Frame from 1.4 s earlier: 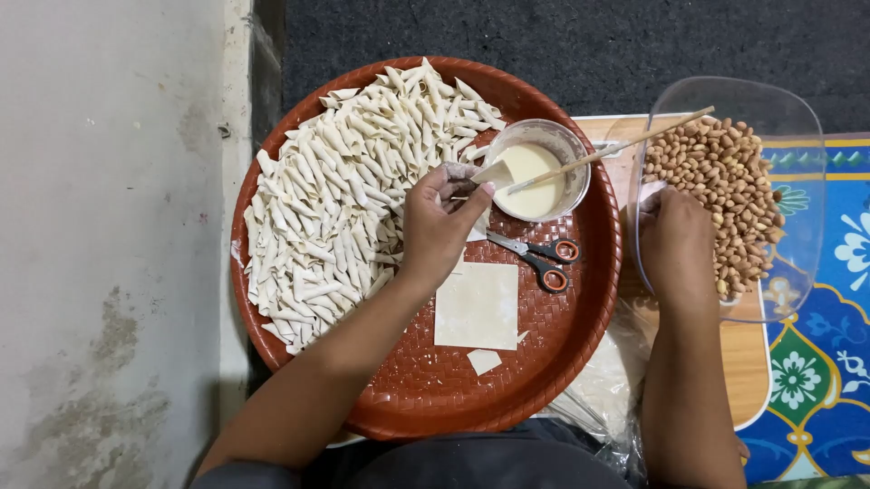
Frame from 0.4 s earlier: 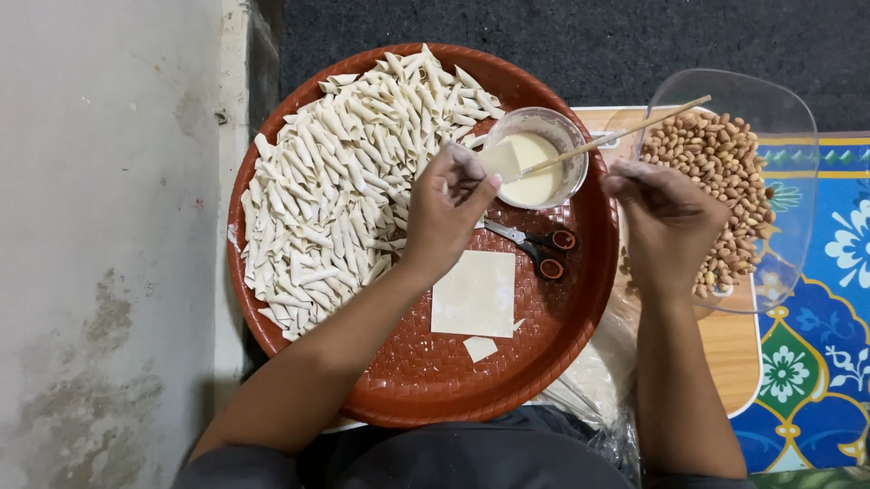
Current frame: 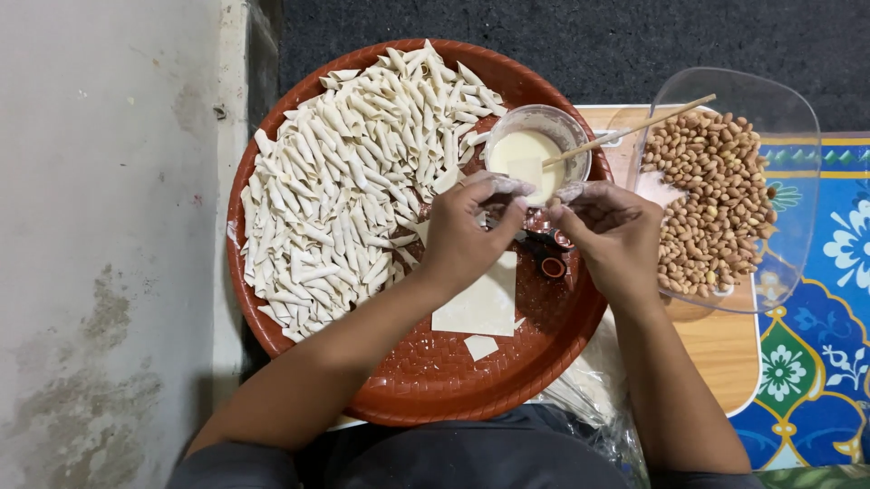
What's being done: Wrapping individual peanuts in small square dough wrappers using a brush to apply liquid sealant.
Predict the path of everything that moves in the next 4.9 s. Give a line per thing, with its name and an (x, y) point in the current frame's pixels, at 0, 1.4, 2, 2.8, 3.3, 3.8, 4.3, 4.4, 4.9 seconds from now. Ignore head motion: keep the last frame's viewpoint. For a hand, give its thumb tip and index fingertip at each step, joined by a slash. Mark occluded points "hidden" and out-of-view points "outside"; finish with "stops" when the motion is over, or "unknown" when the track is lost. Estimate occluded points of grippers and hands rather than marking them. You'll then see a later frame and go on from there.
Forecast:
small square dough wrapper: (525, 175) (525, 181) (535, 186) (533, 186) (534, 186) (534, 184) (539, 192) stops
peanut: (551, 205) (533, 210) hidden hidden hidden hidden hidden hidden hidden
left hand: (526, 199)/(525, 198) (523, 198)/(521, 202) (541, 212)/(529, 201) (530, 209)/(516, 191) (525, 207)/(515, 189) (524, 208)/(517, 190) (542, 216)/(530, 204) (539, 215)/(529, 205) (538, 209)/(531, 209)
right hand: (550, 212)/(566, 202) (548, 214)/(559, 204) (551, 209)/(561, 209) (542, 211)/(546, 212) (550, 202)/(550, 206) (549, 202)/(550, 210) stops

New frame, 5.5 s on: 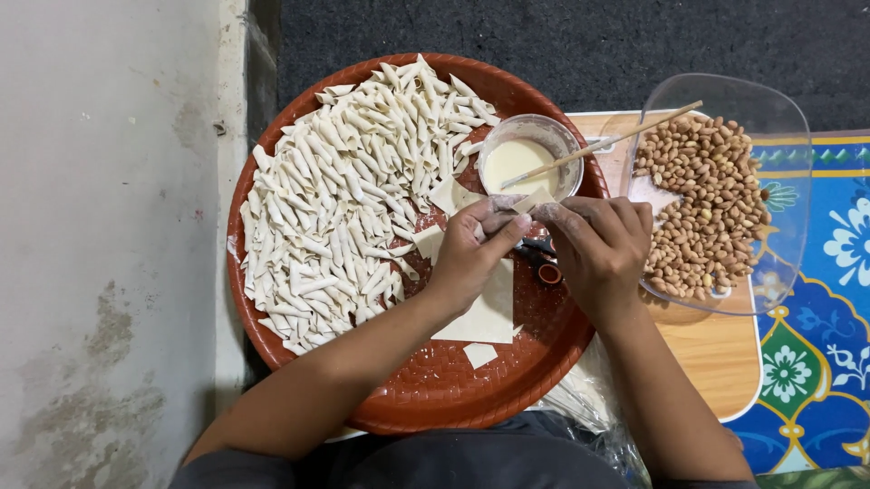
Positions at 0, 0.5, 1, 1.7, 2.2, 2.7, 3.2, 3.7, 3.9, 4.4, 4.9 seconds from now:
small square dough wrapper: (533, 202) (532, 202) (529, 205) (531, 216) (530, 216) (528, 214) (533, 212) (527, 212) (523, 204) stops
left hand: (525, 223)/(524, 211) (528, 215)/(528, 216) (516, 210)/(521, 227) (528, 223)/(514, 230) (529, 224)/(517, 226) (530, 219)/(520, 230) (530, 217)/(517, 225) (532, 226)/(520, 223) (531, 222)/(518, 218) (515, 205)/(508, 218) (515, 203)/(514, 219)
right hand: (551, 207)/(552, 213) (550, 206)/(550, 215) (551, 205)/(552, 214) (552, 209)/(554, 217) (552, 215)/(554, 220) (546, 214)/(549, 224) (543, 215)/(545, 215) (549, 235)/(536, 226) (550, 241)/(533, 233) (562, 233)/(531, 192) (563, 229)/(536, 207)

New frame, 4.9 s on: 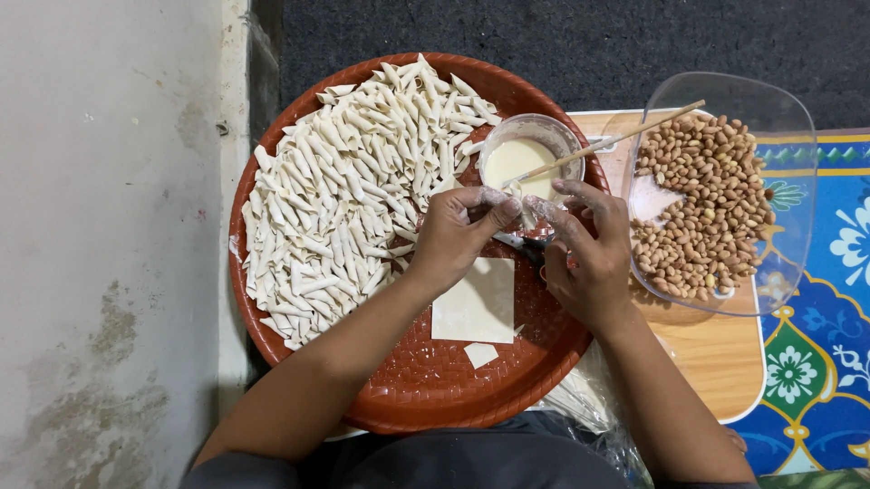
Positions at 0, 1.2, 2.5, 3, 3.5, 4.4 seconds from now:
wooden-handled brush: (604, 143) (604, 143) (604, 143) (647, 181) (663, 201) (642, 236)
small square dough wrapper: hidden hidden (473, 207) (485, 193) (494, 182) (503, 190)
left hand: (517, 204)/(516, 219) (450, 99)/(445, 111) (466, 211)/(468, 197) (483, 195)/(472, 191) (479, 196)/(478, 180) (497, 198)/(488, 177)
right hand: (565, 229)/(538, 208) (561, 212)/(572, 162) (575, 189)/(593, 153) (606, 184)/(658, 185) (634, 189)/(655, 192) (618, 206)/(645, 211)

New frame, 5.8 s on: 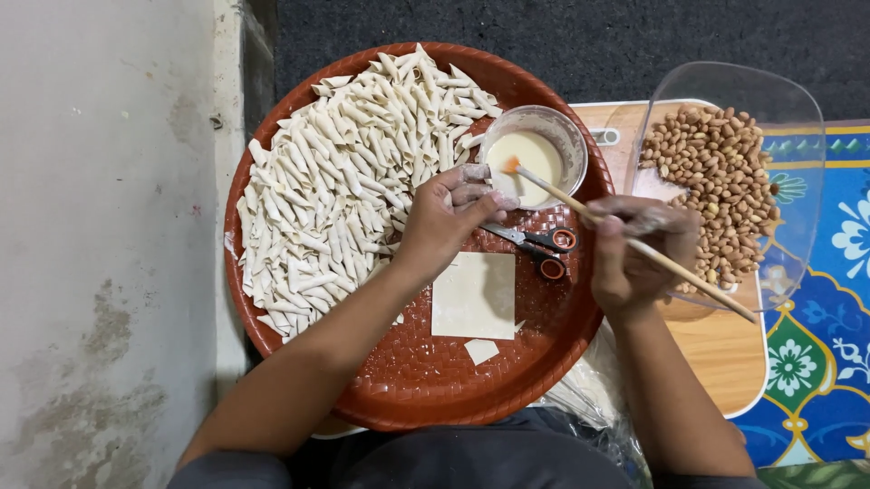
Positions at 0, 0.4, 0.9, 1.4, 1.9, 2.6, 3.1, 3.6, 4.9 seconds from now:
wooden-handled brush: (629, 240) (633, 253) (654, 243) (606, 137) stops
small square dough wrapper: (504, 185) (501, 180) (491, 166) (482, 161) (485, 166) (493, 171) (494, 172) (498, 177) (516, 195)
peanut: hidden hidden hidden hidden hidden hidden hidden (670, 165) (524, 213)
left hand: (495, 201)/(488, 182) (492, 190)/(483, 170) (485, 186)/(482, 170) (474, 180)/(470, 169) (483, 187)/(475, 172) (488, 196)/(479, 176) (491, 198)/(478, 173) (495, 202)/(483, 172) (510, 214)/(504, 195)
right hand: (610, 220)/(638, 219) (609, 222)/(641, 238) (639, 213)/(670, 224) (692, 175)/(686, 160) (660, 205)/(650, 177) (647, 205)/(646, 189) (647, 208)/(649, 200) (673, 161)/(681, 160) (537, 204)/(536, 208)

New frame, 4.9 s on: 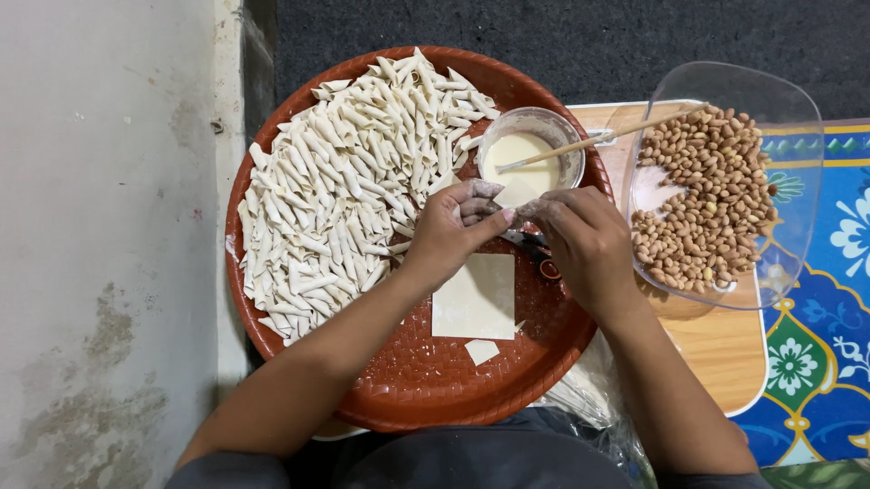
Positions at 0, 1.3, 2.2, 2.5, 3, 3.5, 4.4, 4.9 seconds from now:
left hand: (510, 215)/(503, 196) (514, 217)/(510, 211) (510, 223)/(514, 223) (519, 232)/(510, 228) (521, 224)/(503, 228) (521, 222)/(506, 222) (510, 226)/(505, 229) (512, 217)/(509, 214)

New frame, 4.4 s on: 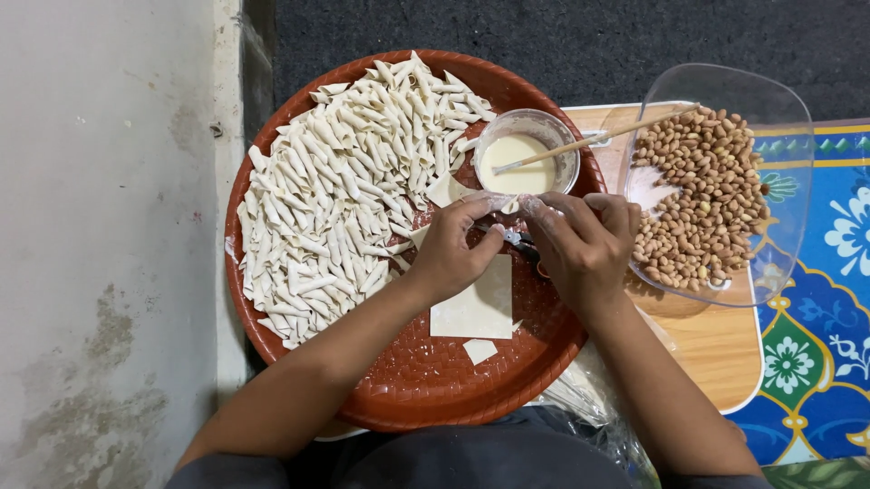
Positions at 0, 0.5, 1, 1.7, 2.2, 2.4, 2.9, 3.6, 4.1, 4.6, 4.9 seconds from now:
left hand: (509, 225)/(504, 228) (511, 217)/(508, 214) (518, 223)/(504, 224) (512, 219)/(496, 217) (439, 91)/(423, 88) (417, 67)/(420, 78) (445, 134)/(433, 144) (436, 169)/(431, 182) (448, 168)/(432, 204) (429, 180)/(431, 159) (448, 167)/(436, 189)
right hand: (534, 201)/(535, 208) (535, 202)/(536, 208) (529, 215)/(529, 217) (538, 240)/(518, 228) (573, 204)/(584, 169) (567, 203)/(574, 166) (558, 199)/(563, 180) (555, 201)/(552, 172) stops

